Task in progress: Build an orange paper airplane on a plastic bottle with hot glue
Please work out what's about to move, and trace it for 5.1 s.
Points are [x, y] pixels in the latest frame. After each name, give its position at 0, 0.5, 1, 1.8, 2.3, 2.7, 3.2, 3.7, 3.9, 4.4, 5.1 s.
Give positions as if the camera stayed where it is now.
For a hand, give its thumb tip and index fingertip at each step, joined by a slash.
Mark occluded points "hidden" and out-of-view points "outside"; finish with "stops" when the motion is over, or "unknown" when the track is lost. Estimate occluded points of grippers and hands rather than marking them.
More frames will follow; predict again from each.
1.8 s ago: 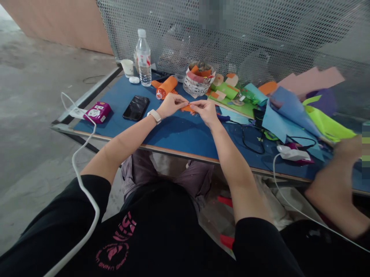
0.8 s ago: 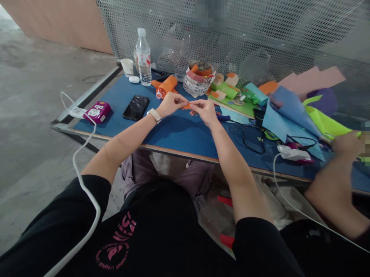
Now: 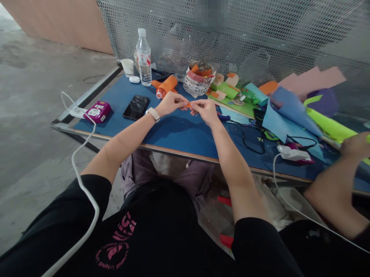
small orange paper piece: [188, 105] [188, 105] [186, 113] [187, 116] [189, 111] [187, 105] [186, 103] stops
blue and orange hot glue gun: [222, 117] [222, 117] [222, 117] [222, 117] [222, 117] [213, 114] [215, 114] [223, 89] [220, 87] [220, 88] [217, 91]
left hand: [190, 104]/[188, 104] [190, 104]/[188, 104] [189, 113]/[188, 109] [190, 118]/[188, 114] [189, 113]/[188, 110] [188, 107]/[186, 102] [187, 106]/[185, 102] stops
right hand: [188, 102]/[189, 106] [186, 103]/[189, 105] [185, 111]/[187, 112] [187, 113]/[189, 114] [215, 113]/[213, 110] [218, 122]/[213, 116] [218, 120]/[213, 114] [215, 95]/[216, 100] [213, 94]/[211, 100] [215, 89]/[212, 99] [212, 90]/[213, 103]

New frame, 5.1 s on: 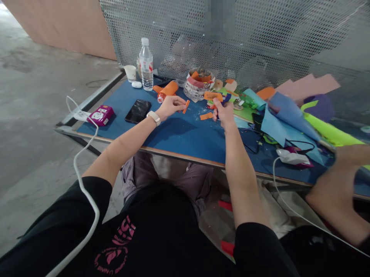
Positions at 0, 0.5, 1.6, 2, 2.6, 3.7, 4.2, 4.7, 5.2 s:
blue and orange hot glue gun: [217, 99] [220, 101] [225, 113] [223, 110] [216, 109] stops
right hand: [212, 95]/[212, 107] [213, 98]/[218, 108] [225, 119]/[226, 119] [219, 112]/[221, 114] [210, 112]/[214, 114] [213, 110]/[217, 115] [216, 113]/[217, 116] stops

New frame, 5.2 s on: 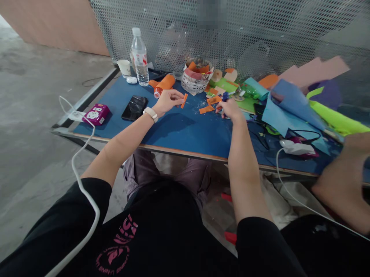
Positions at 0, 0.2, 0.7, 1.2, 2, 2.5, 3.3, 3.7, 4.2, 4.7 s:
blue and orange hot glue gun: [217, 99] [217, 100] [217, 100] [217, 101] [216, 97] [200, 102] stops
right hand: [216, 106]/[216, 109] [215, 107]/[216, 109] [214, 104]/[215, 109] [214, 107]/[216, 109] [212, 103]/[215, 106] [197, 99]/[199, 110] [196, 102]/[200, 111] [195, 101]/[202, 111] stops

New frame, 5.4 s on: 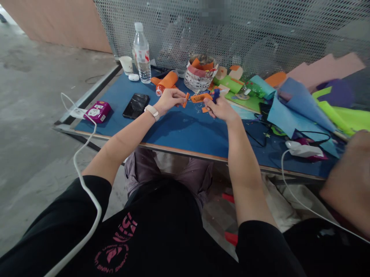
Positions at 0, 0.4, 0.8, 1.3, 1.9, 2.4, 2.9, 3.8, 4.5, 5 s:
small orange paper piece: [186, 100] [186, 101] [186, 101] [188, 102] [187, 99] [187, 99] [187, 100] [188, 95] [189, 95] [194, 96]
blue and orange hot glue gun: [205, 98] [206, 97] [207, 96] [213, 102] [218, 106] [214, 107] [209, 108] [202, 105] stops
left hand: [186, 102]/[185, 98] [186, 102]/[185, 99] [186, 103]/[185, 99] [188, 104]/[186, 100] [188, 101]/[186, 97] [189, 101]/[185, 97] [188, 102]/[186, 98] [191, 97]/[189, 91] [192, 97]/[185, 92] [193, 98]/[187, 96]

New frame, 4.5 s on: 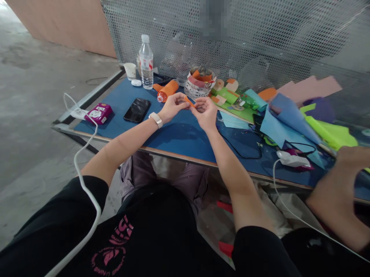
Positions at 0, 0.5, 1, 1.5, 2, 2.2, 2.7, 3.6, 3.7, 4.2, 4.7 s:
small orange paper piece: [189, 102] [193, 104] [190, 105] [192, 104] [191, 105] [191, 105] [192, 110] [188, 109] [191, 107] [192, 106] [194, 102]
left hand: [191, 105]/[185, 100] [192, 106]/[187, 103] [193, 110]/[191, 106] [193, 108]/[192, 108] [192, 108]/[191, 108] [191, 108]/[191, 109] [189, 108]/[193, 100] [192, 103]/[189, 99] [193, 106]/[190, 102] [188, 101]/[186, 97] [187, 102]/[186, 97]
right hand: [185, 104]/[193, 101] [187, 101]/[191, 104] [191, 105]/[192, 106] [191, 106]/[192, 106] [191, 106]/[192, 106] [192, 106]/[191, 106] [183, 113]/[187, 113] [185, 107]/[190, 110] [186, 107]/[191, 109] [191, 103]/[194, 107] [196, 101]/[196, 103]

